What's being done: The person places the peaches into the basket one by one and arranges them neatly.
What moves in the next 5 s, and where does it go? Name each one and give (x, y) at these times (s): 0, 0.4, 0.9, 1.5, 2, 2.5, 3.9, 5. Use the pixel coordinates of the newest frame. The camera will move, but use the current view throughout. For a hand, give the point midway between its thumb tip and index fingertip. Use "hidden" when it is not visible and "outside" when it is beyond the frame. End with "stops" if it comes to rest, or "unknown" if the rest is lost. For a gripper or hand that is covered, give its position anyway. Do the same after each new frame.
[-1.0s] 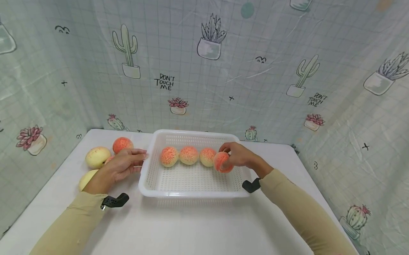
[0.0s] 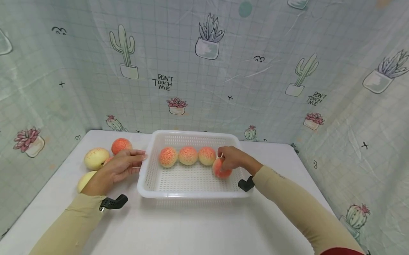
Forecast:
left hand: (145, 155) (146, 155) (147, 155) (147, 156) (147, 156) (145, 156) (116, 140) (81, 155)
right hand: (219, 165) (218, 163) (217, 156) (219, 149) (225, 145) (231, 144) (246, 153) (245, 159)

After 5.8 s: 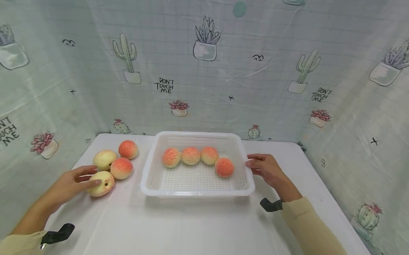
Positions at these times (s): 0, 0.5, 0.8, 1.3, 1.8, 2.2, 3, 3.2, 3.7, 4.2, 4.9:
pale yellow peach: (101, 183) (101, 184) (100, 184) (100, 184) (96, 182) (95, 179) (103, 171) (106, 169) (116, 164) (126, 160) (141, 158)
left hand: (96, 174) (99, 178) (100, 179) (100, 180) (96, 178) (96, 176) (105, 168) (107, 166) (117, 162) (129, 158) (142, 156)

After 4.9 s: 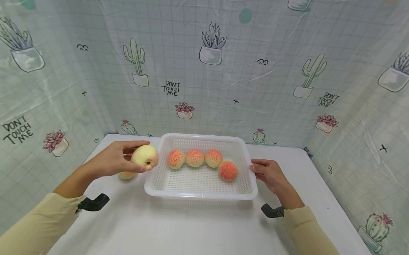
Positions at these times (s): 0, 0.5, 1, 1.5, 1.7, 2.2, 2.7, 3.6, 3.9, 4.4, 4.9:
pale yellow peach: (145, 158) (152, 158) (159, 158) (166, 157) (171, 157) (180, 156) (188, 157) (206, 164) (209, 167) (210, 169) (210, 171)
left hand: (146, 156) (153, 157) (161, 157) (168, 157) (172, 156) (181, 156) (191, 157) (207, 166) (210, 169) (212, 171) (211, 175)

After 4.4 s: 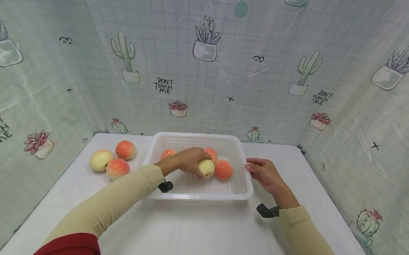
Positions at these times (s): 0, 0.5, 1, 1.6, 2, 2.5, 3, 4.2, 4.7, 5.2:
red and yellow peach: (118, 170) (118, 170) (118, 170) (118, 170) (118, 170) (118, 170) (110, 172) (110, 170) (113, 166) (118, 162)
left hand: (207, 171) (206, 175) (206, 176) (197, 163) (164, 148) (115, 153) (112, 164) (116, 166) (117, 162) (122, 158)

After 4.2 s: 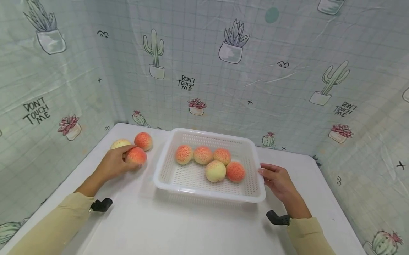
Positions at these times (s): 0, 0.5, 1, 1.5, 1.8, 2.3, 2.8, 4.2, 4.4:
red and yellow peach: (135, 157) (138, 154) (144, 150) (151, 146) (157, 145) (169, 145) (183, 149) (211, 159) (215, 161)
left hand: (136, 156) (137, 153) (143, 149) (150, 146) (156, 145) (169, 145) (184, 148) (212, 159) (215, 161)

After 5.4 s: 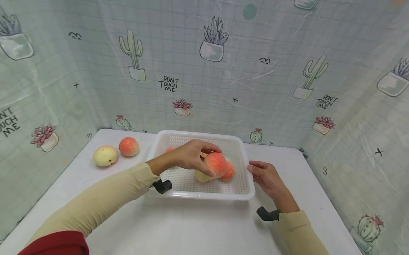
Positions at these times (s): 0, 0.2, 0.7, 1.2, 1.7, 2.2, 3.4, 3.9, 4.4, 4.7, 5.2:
red and yellow peach: (215, 165) (216, 165) (223, 168) (225, 174) (227, 179) (230, 183) (230, 185) stops
left hand: (217, 165) (218, 166) (225, 168) (227, 174) (229, 179) (231, 184) (231, 187) (225, 172) (181, 141) (148, 134) (107, 142)

